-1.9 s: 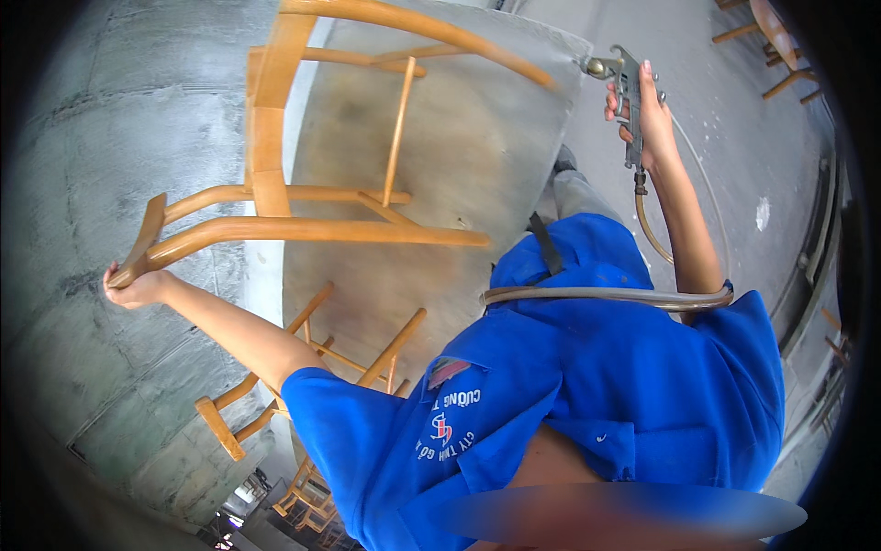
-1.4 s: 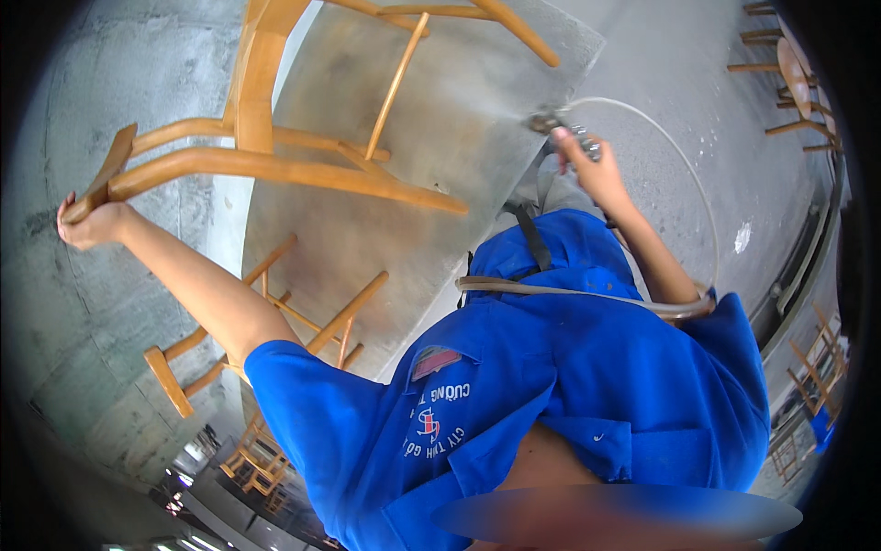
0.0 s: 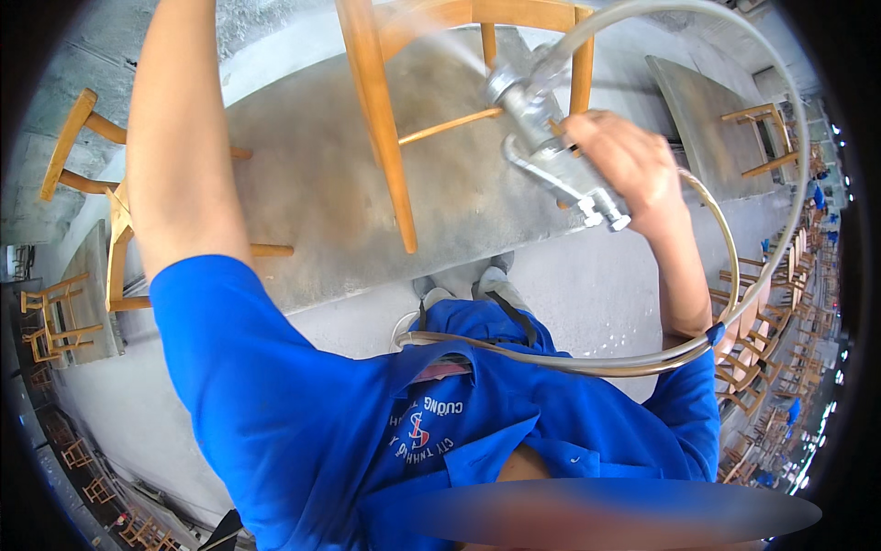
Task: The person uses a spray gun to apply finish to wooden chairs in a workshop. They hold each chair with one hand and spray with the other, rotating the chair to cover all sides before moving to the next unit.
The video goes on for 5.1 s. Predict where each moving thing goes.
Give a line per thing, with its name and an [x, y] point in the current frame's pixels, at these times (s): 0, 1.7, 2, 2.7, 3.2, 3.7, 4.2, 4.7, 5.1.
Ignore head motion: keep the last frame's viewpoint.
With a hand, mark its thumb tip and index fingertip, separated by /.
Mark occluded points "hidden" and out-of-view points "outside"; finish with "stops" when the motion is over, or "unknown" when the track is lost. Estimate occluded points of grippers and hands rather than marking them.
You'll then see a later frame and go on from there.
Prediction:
wooden chair frame: [399, 34] hidden hidden [386, 44] [392, 39] [388, 52] [378, 37] [497, 39] [471, 41]
metal spray gun: [548, 145] [470, 195] [459, 203] [528, 178] [499, 76] [519, 123] [574, 244] [677, 213] [671, 202]
translucent spray gun hose: [626, 366] [464, 288] [455, 264] [479, 261] [496, 285] [525, 312] [550, 342] [600, 353] [599, 348]
right hand: [579, 167]/[567, 122] [473, 181]/[460, 194] [462, 191]/[452, 203] [537, 170]/[521, 178] [523, 62]/[485, 74] [543, 102]/[499, 119] [608, 232]/[561, 238] [715, 228]/[658, 192] [711, 208]/[655, 178]

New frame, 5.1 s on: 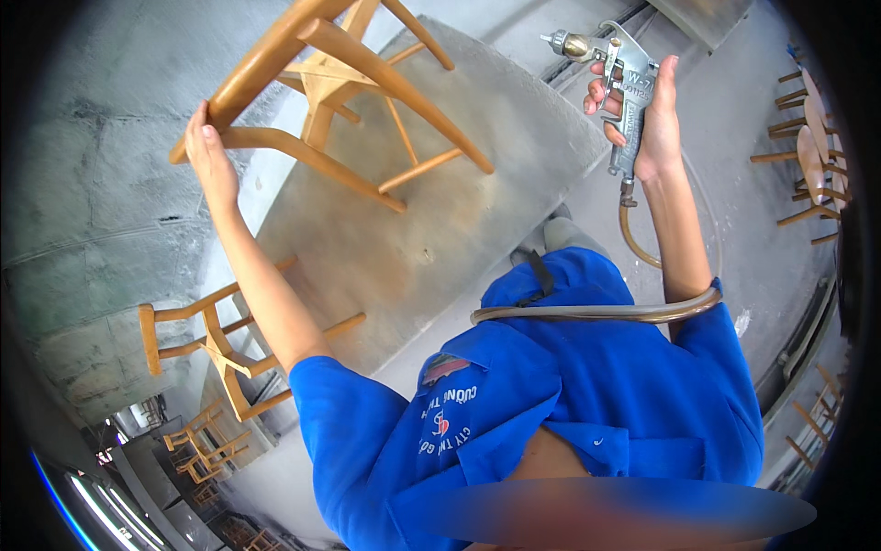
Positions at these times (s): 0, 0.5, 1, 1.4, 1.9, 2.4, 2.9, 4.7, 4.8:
wooden chair frame: [330, 90] [341, 89] [352, 71] [395, 56] [370, 74] [318, 112] [354, 125] [336, 163] [335, 163]
metal spray gun: [628, 83] [561, 157] [589, 169] [580, 72] [535, 53] [605, 162] [456, 165] [385, 175] [384, 171]
translucent spray gun hose: [626, 314] [595, 269] [622, 270] [642, 203] [609, 178] [608, 275] [545, 240] [485, 255] [482, 253]
left hand: [205, 128]/[205, 102] [249, 110]/[204, 105] [243, 91]/[218, 79] [249, 72]/[207, 37] [192, 3]/[177, 4] [419, 209]/[389, 220] [394, 183]/[357, 198] [438, 236]/[398, 246] [439, 238]/[399, 248]
right hand: [679, 55]/[591, 67] [585, 132]/[552, 156] [596, 154]/[587, 182] [574, 71]/[574, 91] [525, 41]/[524, 58] [613, 146]/[601, 173] [461, 162]/[465, 181] [394, 169]/[389, 181] [388, 165]/[382, 177]

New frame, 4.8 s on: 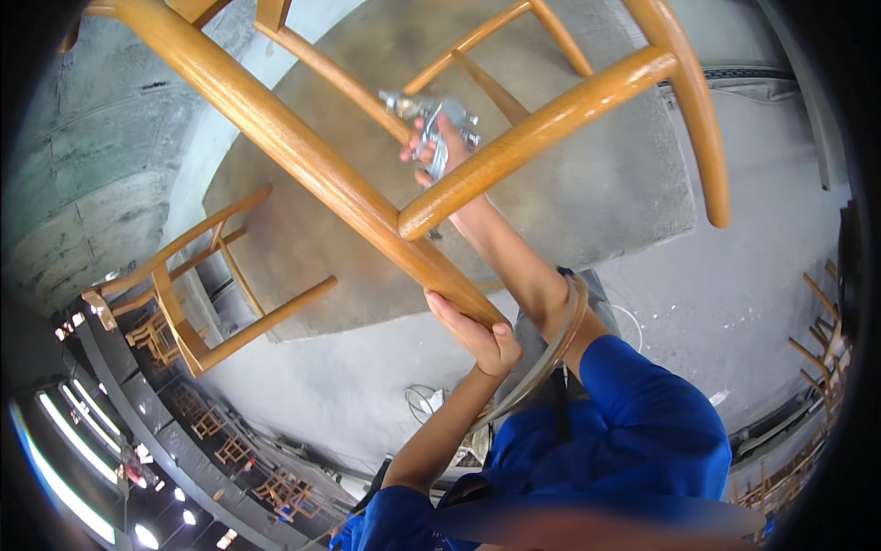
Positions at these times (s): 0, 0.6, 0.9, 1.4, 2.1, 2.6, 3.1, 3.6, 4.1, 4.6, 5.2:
wooden chair frame: [344, 90] [361, 94] [349, 48] [348, 16] [361, 15] [305, 19] [130, 440] [152, 289] [236, 162] [474, 41] [558, 205]
metal spray gun: [438, 124] [562, 220] [607, 174] [527, 45] [543, 75] [596, 168] [642, 330] [752, 488] hidden hidden hidden
translucent spray gun hose: [551, 355] [594, 389] [610, 357] [605, 295] [598, 326] [602, 345] [606, 528] [568, 548] outside outside outside
left hand: [503, 319]/[427, 294] [490, 318]/[419, 300] [491, 311]/[419, 299] [492, 300]/[404, 294] [471, 293]/[383, 285] [489, 290]/[410, 280] [504, 286]/[465, 271] [521, 283]/[496, 263] [532, 276]/[517, 271] [511, 214]/[502, 209] [530, 254]/[528, 257]
right hand: [451, 118]/[429, 132] [563, 210]/[555, 221] [633, 165]/[595, 164] [598, 43]/[502, 41] [583, 82]/[539, 67] [600, 155]/[581, 160] [643, 385]/[616, 324] [739, 543]/[748, 426] unknown

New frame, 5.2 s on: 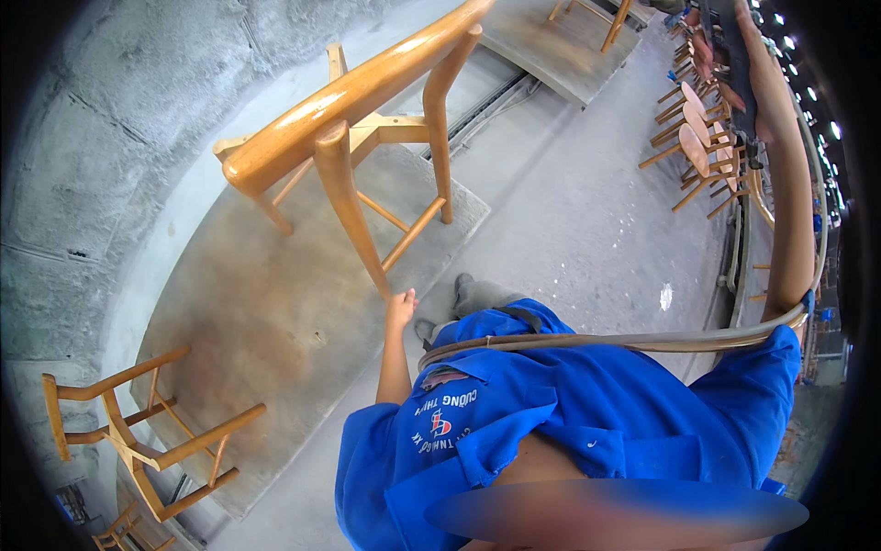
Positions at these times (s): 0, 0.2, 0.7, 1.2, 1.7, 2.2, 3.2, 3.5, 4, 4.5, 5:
wooden chair frame: [361, 138] [369, 157] [369, 157] [369, 157] [369, 157] [369, 157] [369, 157] [368, 164] [508, 153] [400, 130] [391, 133]
metal spray gun: [734, 7] [713, 35] [523, 213] [523, 203] [494, 262] [511, 230] [543, 288] [531, 302] [538, 265] [583, 183] [603, 139]
translucent spray gun hose: [654, 343] [658, 335] [633, 311] [622, 326] [565, 345] [563, 346] [532, 397] [540, 394] [583, 350] [593, 321] [638, 274]
left hand: [411, 289]/[413, 299] [410, 325]/[415, 328] [471, 383]/[463, 382] [495, 402]/[472, 397] [486, 418]/[466, 413] [471, 410]/[453, 396] [234, 249]/[215, 224] [235, 243]/[228, 221] [571, 280]/[478, 180] [447, 51]/[389, 12] [445, 296]/[434, 291]
right hand: [740, 6]/[698, 27] [716, 38]/[694, 50] [525, 229]/[533, 212] [517, 211]/[521, 220] [492, 248]/[489, 267] [525, 218]/[504, 244] [544, 291]/[534, 310] [533, 301]/[527, 322] [534, 262]/[536, 287] [591, 180]/[569, 192] [622, 128]/[582, 135]

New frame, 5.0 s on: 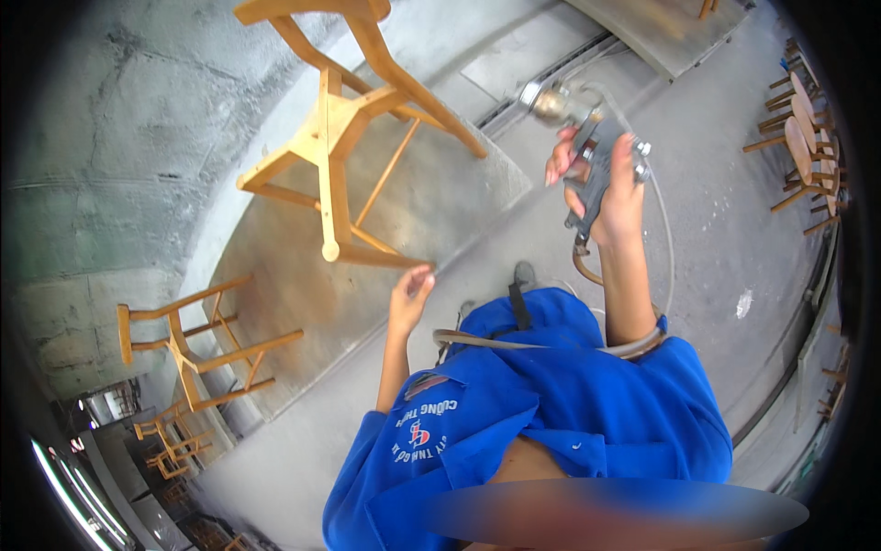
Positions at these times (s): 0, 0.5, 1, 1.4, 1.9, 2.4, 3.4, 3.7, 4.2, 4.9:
wooden chair frame: [337, 131] [337, 131] [337, 131] [337, 131] [337, 131] [337, 131] [337, 131] [337, 131] [316, 152] [288, 182]
metal spray gun: [592, 138] [539, 159] [509, 183] [457, 167] [477, 241] [480, 259] [503, 169] [512, 231] [486, 272] [412, 288]
translucent spray gun hose: [578, 349] [548, 301] [557, 329] [534, 318] [514, 331] [502, 344] [481, 347] [459, 341] [434, 356] [379, 378]
left hand: [432, 277]/[428, 268] [439, 355]/[444, 356] [451, 351]/[451, 355] [420, 356]/[421, 359] [452, 353]/[447, 353] [415, 355]/[413, 357] [334, 293]/[335, 293] [259, 208]/[256, 205] [254, 160]/[258, 149] [248, 184]/[238, 168]
right hand: [624, 123]/[562, 130] [544, 144]/[533, 160] [499, 185]/[504, 202] [446, 172]/[457, 185] [484, 227]/[471, 254] [473, 247]/[475, 263] [500, 179]/[497, 185] [510, 228]/[507, 242] [480, 269]/[482, 282] [405, 290]/[410, 305]

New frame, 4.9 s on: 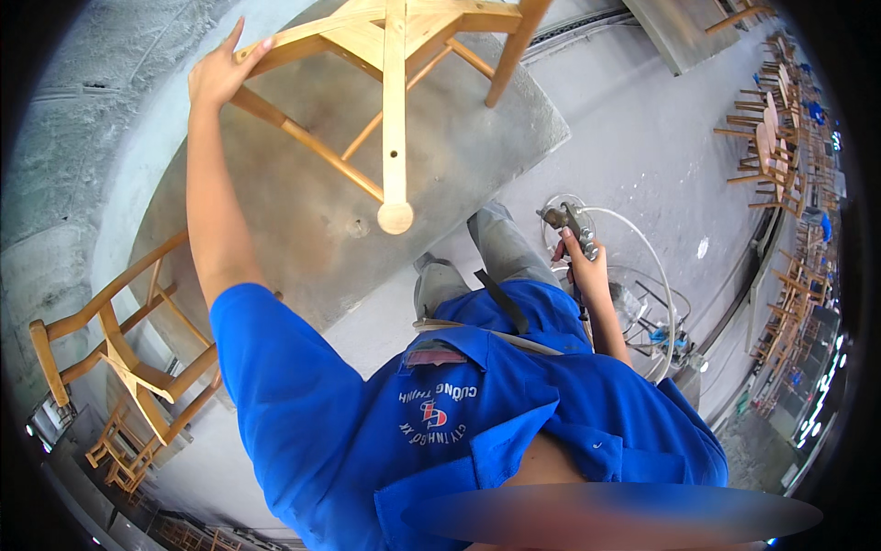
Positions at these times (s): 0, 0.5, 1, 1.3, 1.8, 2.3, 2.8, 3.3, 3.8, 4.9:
wooden chair frame: [392, 41] [280, 133] [266, 146] [292, 143] [363, 72] [375, 87] stops
metal spray gun: [571, 227] [541, 260] [571, 227] [584, 219] [649, 176] [587, 172] [552, 175] [545, 237] [452, 253] [553, 205]
translucent spray gun hose: [523, 343] [512, 366] [543, 343] [537, 317] [590, 325] [582, 300] [598, 309] [542, 366] [491, 372] [527, 401]
left hand: [267, 45]/[241, 26] [201, 239]/[183, 222] [213, 243]/[189, 214] [453, 272]/[426, 215] [556, 69]/[515, 21] [477, 308]/[479, 308] [524, 330]/[507, 309] [504, 380]/[489, 357] [427, 403]/[413, 382] [460, 388]/[449, 355]
right hand: [564, 228]/[559, 247] [532, 265]/[533, 276] [566, 231]/[563, 247] [577, 218]/[573, 234] [691, 184]/[628, 168] [615, 161]/[577, 170] [561, 170]/[548, 194] [581, 224]/[524, 246] [441, 251]/[443, 260] [543, 211]/[532, 212]

